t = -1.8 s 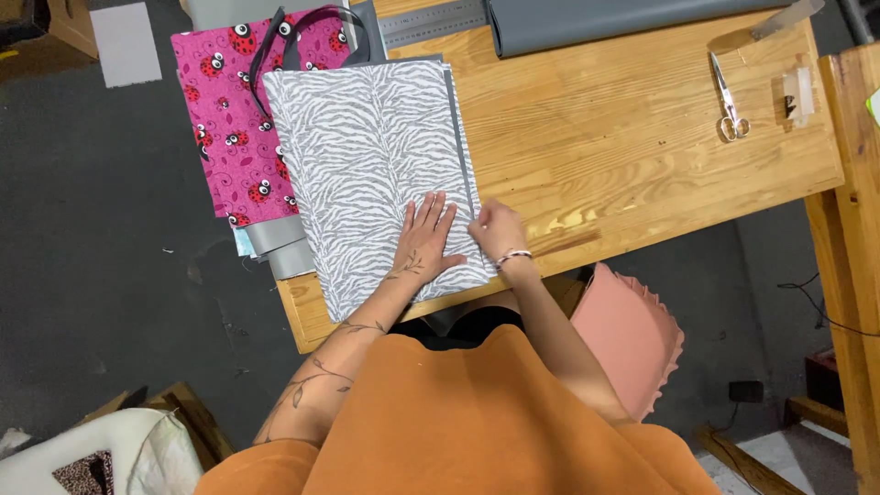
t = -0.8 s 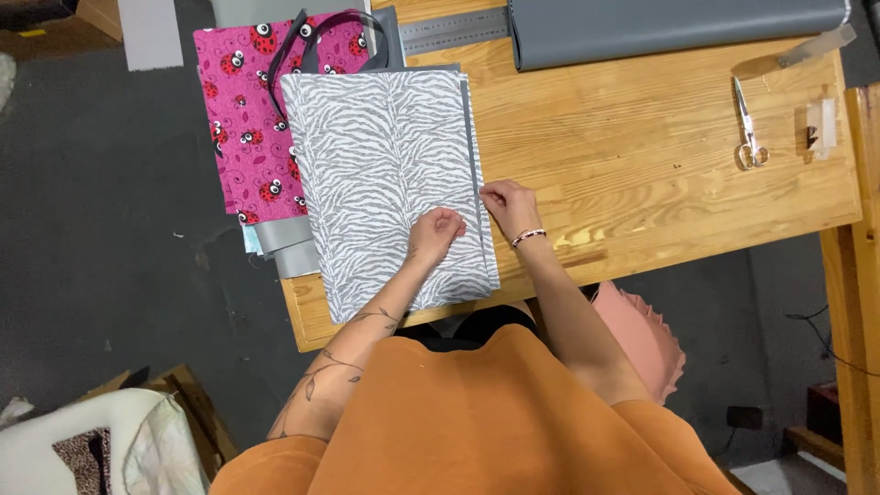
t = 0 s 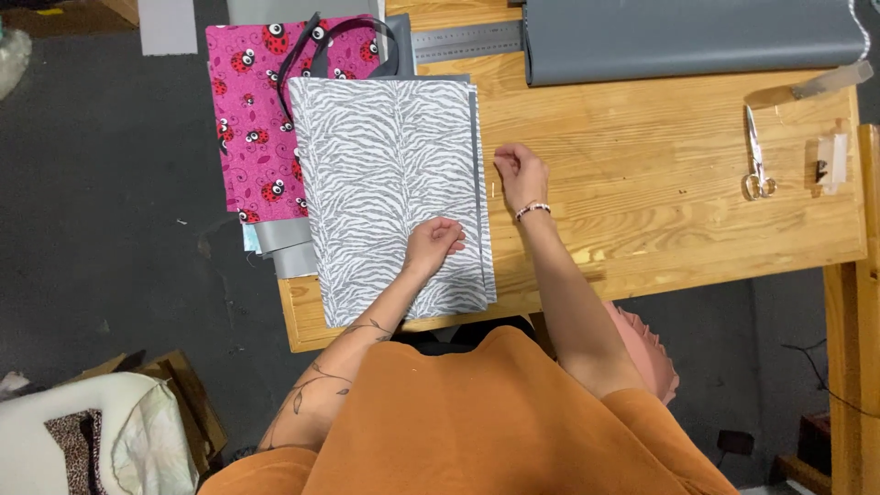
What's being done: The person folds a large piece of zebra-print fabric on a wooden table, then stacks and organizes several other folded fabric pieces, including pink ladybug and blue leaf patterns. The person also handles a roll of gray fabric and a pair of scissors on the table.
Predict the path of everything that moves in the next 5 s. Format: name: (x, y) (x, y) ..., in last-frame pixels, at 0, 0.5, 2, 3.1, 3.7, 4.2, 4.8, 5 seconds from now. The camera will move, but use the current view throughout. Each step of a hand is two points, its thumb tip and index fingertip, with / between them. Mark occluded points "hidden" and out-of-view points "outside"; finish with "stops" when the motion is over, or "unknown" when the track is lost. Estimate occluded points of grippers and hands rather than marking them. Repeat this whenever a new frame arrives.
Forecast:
left hand: (460, 228)/(460, 227) (436, 155)/(435, 160) (488, 211)/(484, 205) (482, 221)/(477, 212) (585, 214)/(562, 200) (646, 206)/(628, 201) (600, 202)/(597, 201) (615, 195)/(617, 196)
right hand: (497, 161)/(495, 152) (463, 102)/(467, 104) (546, 225)/(557, 228) (494, 198)/(495, 194) (586, 203)/(579, 196) (757, 145)/(750, 147) outside/(874, 54) outside

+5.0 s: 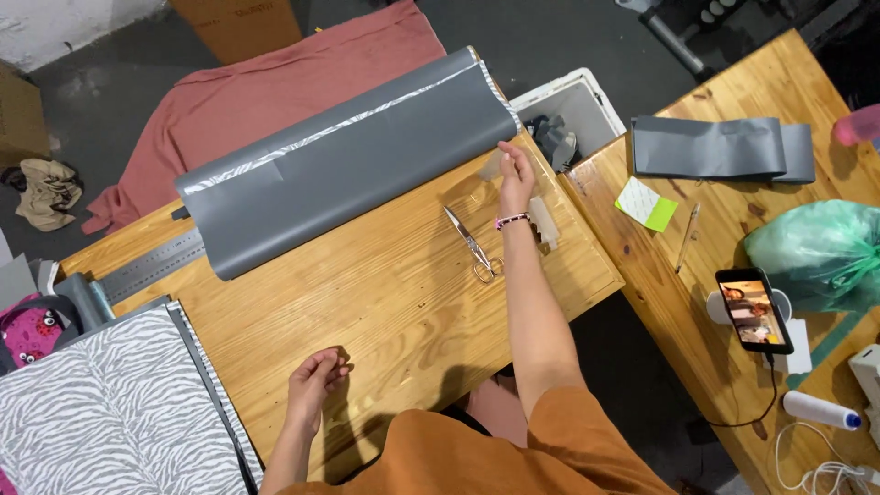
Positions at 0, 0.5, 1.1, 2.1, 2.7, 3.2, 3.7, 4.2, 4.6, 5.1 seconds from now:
gray and white zebra-print fabric piece: (117, 419) (117, 419) (117, 419) (117, 419) (131, 449) (153, 420) (132, 434) (117, 452) (119, 448) (106, 461)
left hand: (335, 356)/(338, 354) (336, 359)/(340, 356) (337, 357)/(341, 354) (336, 356)/(340, 355) (301, 477)/(232, 436) outside outside outside outside outside
right hand: (506, 154)/(500, 144) (513, 174)/(512, 170) (494, 213)/(480, 206) (525, 170)/(498, 143) (370, 276)/(367, 272) (260, 416)/(267, 404) (195, 465)/(198, 446) outside outside outside

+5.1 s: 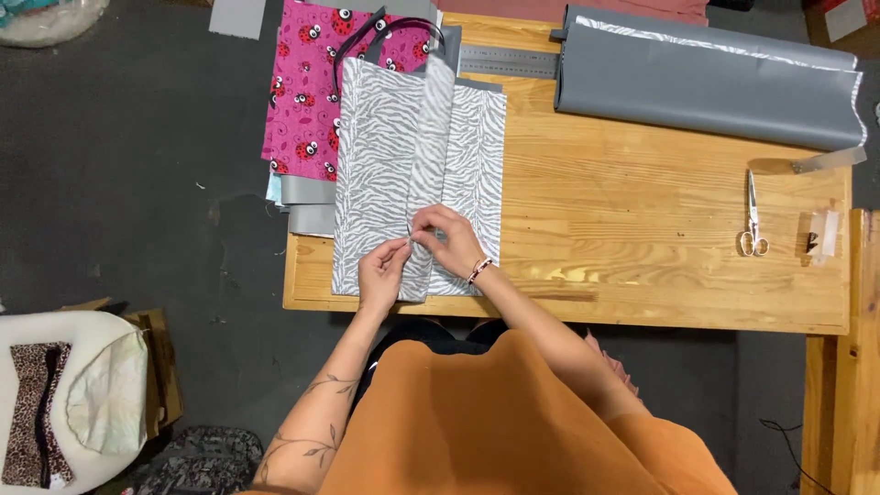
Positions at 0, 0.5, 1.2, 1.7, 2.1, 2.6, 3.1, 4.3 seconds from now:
gray and white zebra-print fabric piece: (417, 182) (421, 187) (449, 191) (512, 233) (511, 232) (515, 236) (515, 231) (490, 221)
left hand: (407, 246)/(407, 236) (362, 256)/(364, 249) (347, 242)/(345, 233) (361, 286)/(358, 283) (379, 192)/(371, 184) (381, 137)/(379, 132) (398, 166)/(400, 158) (672, 170)/(671, 143)
right hand: (412, 234)/(412, 230) (478, 207)/(482, 209) (547, 188)/(549, 188) (667, 243)/(671, 242) (565, 228)/(568, 221) (433, 179)/(437, 178) (404, 159)/(408, 154) (692, 193)/(695, 194)

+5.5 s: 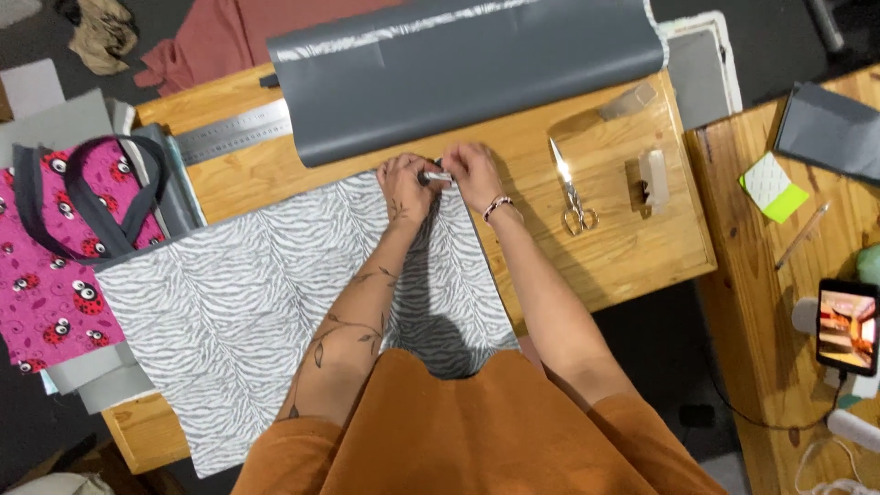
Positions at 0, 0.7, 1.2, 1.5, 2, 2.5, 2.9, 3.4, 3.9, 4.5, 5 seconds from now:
gray and white zebra-print fabric piece: (314, 309) (304, 284) (306, 285) (279, 295) (272, 291) (275, 294) (281, 297) (279, 293) (285, 296) (281, 303) (280, 287)
left hand: (444, 184)/(437, 173) (481, 376)/(487, 302) (394, 397)/(396, 346) (345, 349)/(349, 335) (319, 341)/(313, 328) (404, 248)/(398, 232) (447, 252)/(434, 243) (455, 244)/(450, 248) (457, 258)/(449, 251) (416, 279)/(403, 256) (411, 286)/(376, 252)
right hand: (442, 163)/(448, 164) (514, 290)/(515, 287) (500, 294)/(504, 291) (544, 245)/(541, 247) (470, 262)/(470, 257) (424, 232)/(426, 230) (448, 238)/(449, 233) (461, 241)/(459, 238) (457, 254)/(452, 246) (643, 116)/(647, 114) (653, 81)/(654, 71)

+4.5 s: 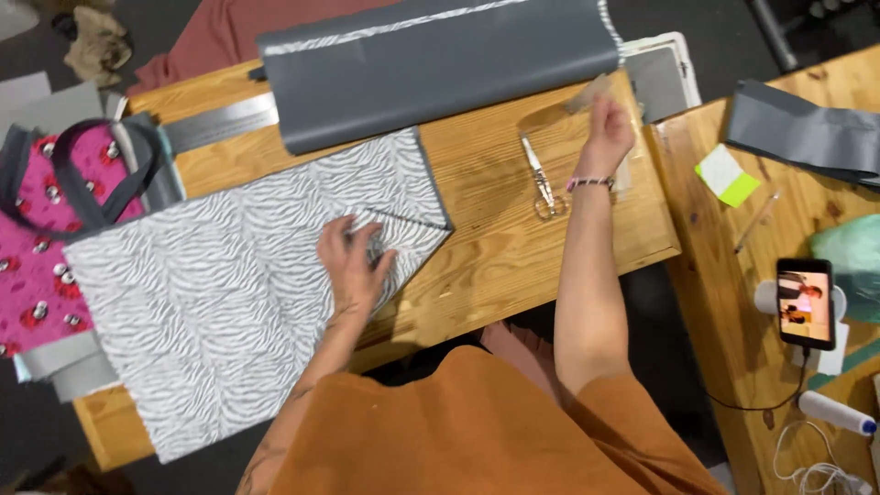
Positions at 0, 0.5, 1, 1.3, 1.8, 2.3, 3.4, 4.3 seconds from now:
gray and white zebra-print fabric piece: (261, 282) (265, 260) (267, 281) (248, 301) (245, 321) (251, 325) (252, 322) (254, 337)
left hand: (392, 253)/(378, 227) (387, 258)/(353, 226) (387, 274)/(373, 261) (387, 315)/(373, 311) (345, 299)/(360, 278) (290, 312)/(298, 323) (308, 327)/(306, 336) (374, 332)/(370, 310)
right hand: (598, 100)/(602, 98) (607, 72)/(608, 64) (593, 88)/(607, 85) (475, 195)/(465, 200) (401, 295)/(359, 275) (371, 332)/(357, 314) (340, 342)/(342, 334) (300, 316)/(304, 308)

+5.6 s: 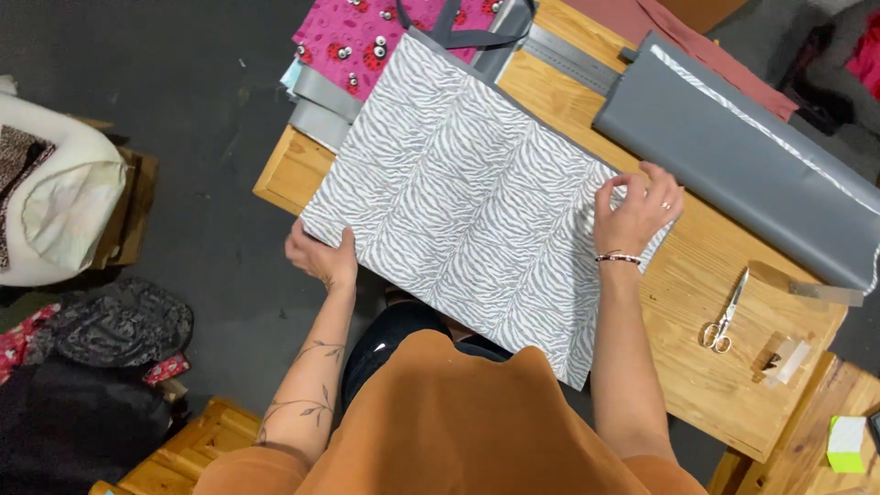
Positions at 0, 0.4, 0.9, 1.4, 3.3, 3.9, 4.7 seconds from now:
gray and white zebra-print fabric piece: (488, 209) (490, 210) (521, 234) (514, 233) hidden (521, 191) (520, 181)
left hand: (349, 233)/(299, 222) (391, 250)/(376, 233) (415, 280)/(452, 270) (380, 267)/(394, 222) unknown
right hand: (613, 184)/(619, 187) (448, 243)/(445, 241) (504, 240)/(497, 233) (500, 276)/(502, 277) (582, 325)/(580, 318) (587, 322)/(586, 326) outside

